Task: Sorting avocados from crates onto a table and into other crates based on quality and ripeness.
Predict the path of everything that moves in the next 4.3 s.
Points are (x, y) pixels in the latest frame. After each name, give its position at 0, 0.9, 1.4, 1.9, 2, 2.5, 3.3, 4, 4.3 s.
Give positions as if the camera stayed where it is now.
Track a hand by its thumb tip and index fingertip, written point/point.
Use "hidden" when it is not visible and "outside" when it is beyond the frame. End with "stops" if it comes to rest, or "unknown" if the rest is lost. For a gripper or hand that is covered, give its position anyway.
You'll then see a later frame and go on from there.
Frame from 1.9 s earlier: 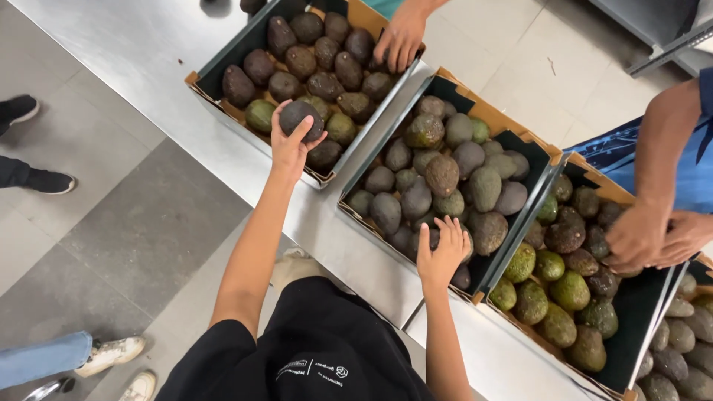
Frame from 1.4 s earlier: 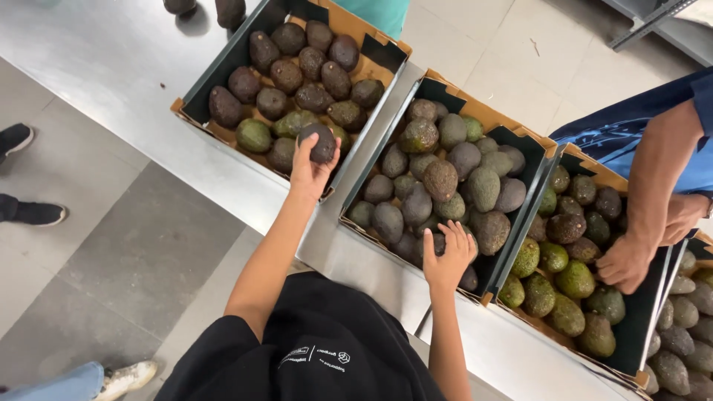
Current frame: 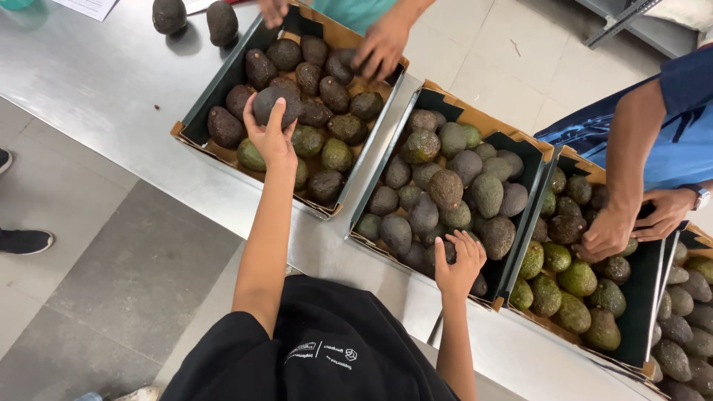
dark brown avocado: (325, 186) (325, 186) (338, 184) (340, 170) (341, 165) (346, 181) (399, 209) (397, 209) (396, 219)
left hand: (281, 100)/(255, 92) (326, 141)/(314, 124) (329, 201)/(337, 168) (348, 192)/(337, 159) (350, 182)/(332, 154) (332, 173)/(350, 160) (390, 221)/(393, 187) (384, 211)/(389, 188) (387, 225)/(394, 196)
right hand: (439, 240)/(447, 237) (439, 241)/(447, 238) (443, 241)/(450, 238) (446, 243)/(452, 241) (446, 244)/(452, 241) (433, 234)/(445, 226) (391, 229)/(419, 195) (391, 236)/(423, 201) (411, 233)/(409, 206)

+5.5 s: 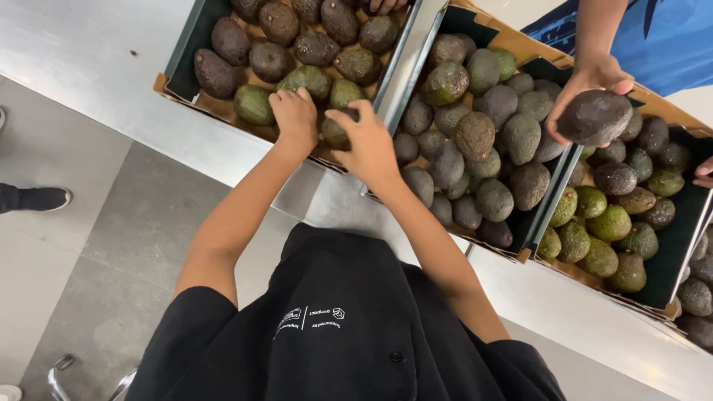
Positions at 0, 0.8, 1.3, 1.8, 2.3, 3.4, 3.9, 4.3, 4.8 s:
dark brown avocado: (338, 128) hidden hidden (336, 142) stops
olive green-brown avocado: hidden (347, 126) (331, 130) (301, 125) (293, 125) stops
large dark purple-brown avocado: (594, 117) (594, 117) (594, 117) (548, 131) (453, 160) (433, 162) (435, 176) (433, 163) (405, 157)
left hand: (306, 125)/(295, 99) (312, 103)/(354, 122) (336, 128)/(317, 107) (317, 134)/(294, 104) (436, 177)/(441, 122) (431, 189)/(427, 134) (445, 206)/(438, 151) (439, 198)/(426, 131) (415, 184)/(400, 122)
right hand: (334, 153)/(331, 112) (354, 151)/(375, 99) (462, 135)/(514, 115) (534, 137)/(564, 121) (491, 177)/(457, 142) (461, 169)/(462, 141) (477, 180)/(460, 169) (471, 170)/(455, 158) (426, 160)/(428, 144)

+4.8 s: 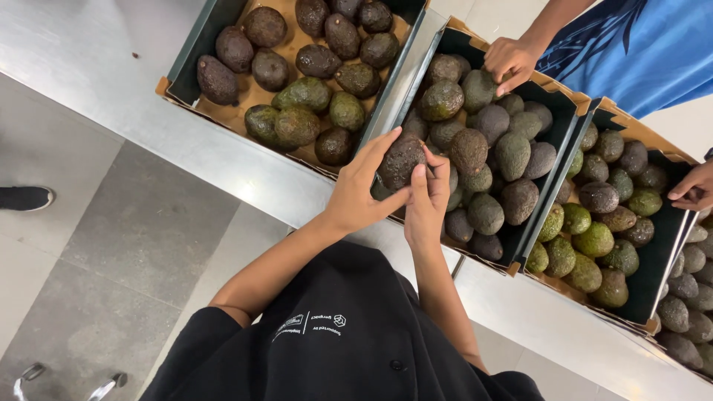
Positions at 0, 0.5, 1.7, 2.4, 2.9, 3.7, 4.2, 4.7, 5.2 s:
large dark purple-brown avocado: (402, 163) (342, 134) (241, 70) hidden hidden (270, 106) stops
dark grey-green avocado: (413, 199) (413, 199) (413, 199) (406, 201) (430, 208) (431, 216) (431, 215) (444, 221) (459, 240)
bumpy reddish-brown avocado: (468, 150) (468, 150) (468, 150) (468, 150) (468, 150) (468, 150) (468, 150) (468, 150) (450, 158)
left hand: (410, 188)/(398, 128) (332, 138)/(341, 110) (209, 69)/(228, 50) (239, 51)/(277, 39) (415, 208)/(423, 179) (426, 241)/(429, 192) (429, 244)/(426, 187) (426, 244)/(438, 202) (421, 178)/(450, 149)
right hand: (421, 168)/(423, 153) (417, 183)/(414, 169) (425, 206)/(427, 199) (393, 204)/(427, 192) (442, 209)/(421, 195) (443, 220)/(431, 201) (444, 217)/(435, 195) (432, 222)/(449, 209) (458, 237)/(463, 227)

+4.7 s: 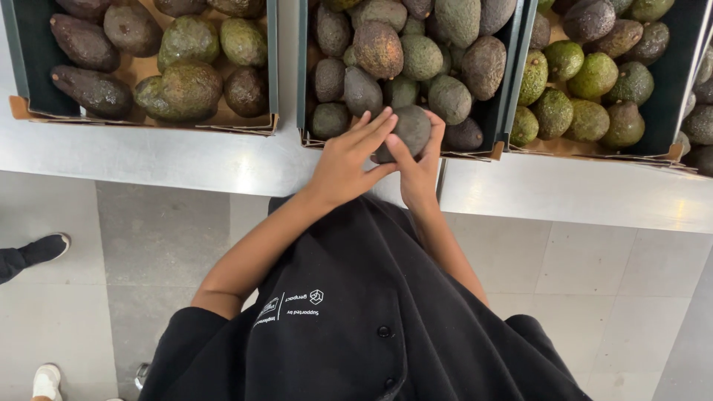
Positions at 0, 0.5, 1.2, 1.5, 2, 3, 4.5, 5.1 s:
dark grey-green avocado: (405, 134) (435, 147) (410, 124) (334, 116) (305, 134) (310, 124) hidden hidden
bumpy reddish-brown avocado: (378, 49) (385, 53) (292, 107) (288, 141) (263, 157) (270, 146) (356, 136) (365, 93)
left hand: (397, 167)/(392, 114) (378, 87)/(395, 37) (275, 90)/(300, 77) (258, 124)/(303, 116) (227, 146)/(273, 135) (237, 130)/(280, 121) (352, 117)/(361, 102) (343, 93)/(351, 65)
right hand: (400, 137)/(418, 113) (435, 143)/(441, 127) (399, 130)/(421, 97) (386, 103)/(390, 78) (368, 99)/(378, 77) (352, 104)/(381, 76) (372, 125)/(368, 104) (347, 102)/(370, 55)

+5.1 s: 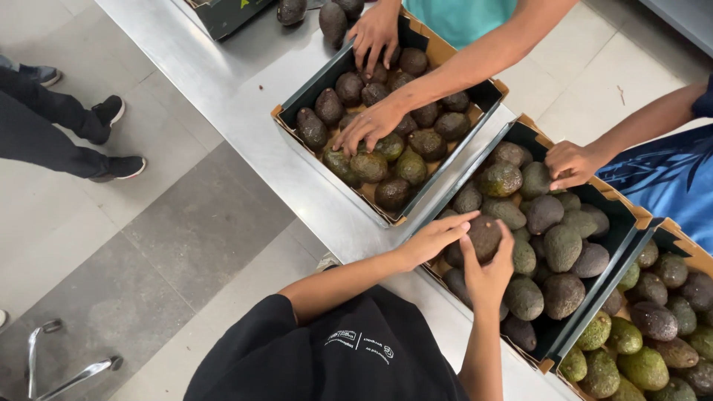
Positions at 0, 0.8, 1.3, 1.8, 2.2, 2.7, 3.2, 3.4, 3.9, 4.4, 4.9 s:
olive green-brown avocado: (369, 166) (369, 166) (369, 166) (369, 169) (372, 153) (405, 201) (463, 239) (455, 247) (428, 247) (428, 252) (428, 253)
dark grey-green avocado: hidden (466, 252) (482, 259) (483, 265) (482, 264) (491, 266) stops
bumpy reddish-brown avocado: (480, 239) (481, 208) stops
left hand: (464, 229)/(477, 216) (423, 238)/(430, 228) (420, 225)/(425, 218) (366, 189)/(356, 147) (382, 171)/(361, 141) (383, 187)/(424, 201) (424, 235)/(425, 237) (436, 232)/(438, 223) (425, 216)/(441, 229) (420, 222)/(428, 230) (424, 221)/(433, 231)
right hand: (466, 236)/(498, 220) (463, 247)/(489, 230) (463, 257)/(488, 247) (464, 261)/(488, 251) (465, 260)/(488, 250) (449, 255)/(478, 241) (454, 254)/(470, 233) (461, 263)/(460, 240) (469, 255)/(436, 240) (421, 265)/(449, 236) (411, 273)/(450, 237)

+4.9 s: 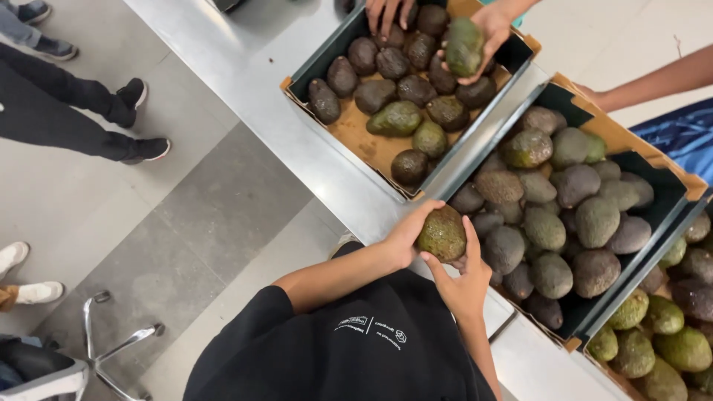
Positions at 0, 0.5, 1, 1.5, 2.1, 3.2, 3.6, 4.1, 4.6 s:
olive green-brown avocado: (442, 234) (447, 234) (457, 239) (462, 240) (459, 238) (463, 242) (457, 238) (410, 163) (384, 153)
left hand: (440, 202)/(450, 214) (446, 202)/(457, 214) (456, 213)/(460, 218) (462, 225)/(455, 220) (462, 226)/(455, 218) (468, 239)/(460, 220) (461, 233)/(458, 217) (429, 180)/(408, 141) (381, 169)/(385, 140)
right hand: (424, 253)/(466, 216) (439, 256)/(473, 218) (453, 252)/(482, 222) (452, 252)/(483, 224) (455, 252)/(484, 223) (470, 252)/(488, 231) (473, 250)/(484, 228) (485, 238)/(503, 221) (471, 241)/(483, 234)

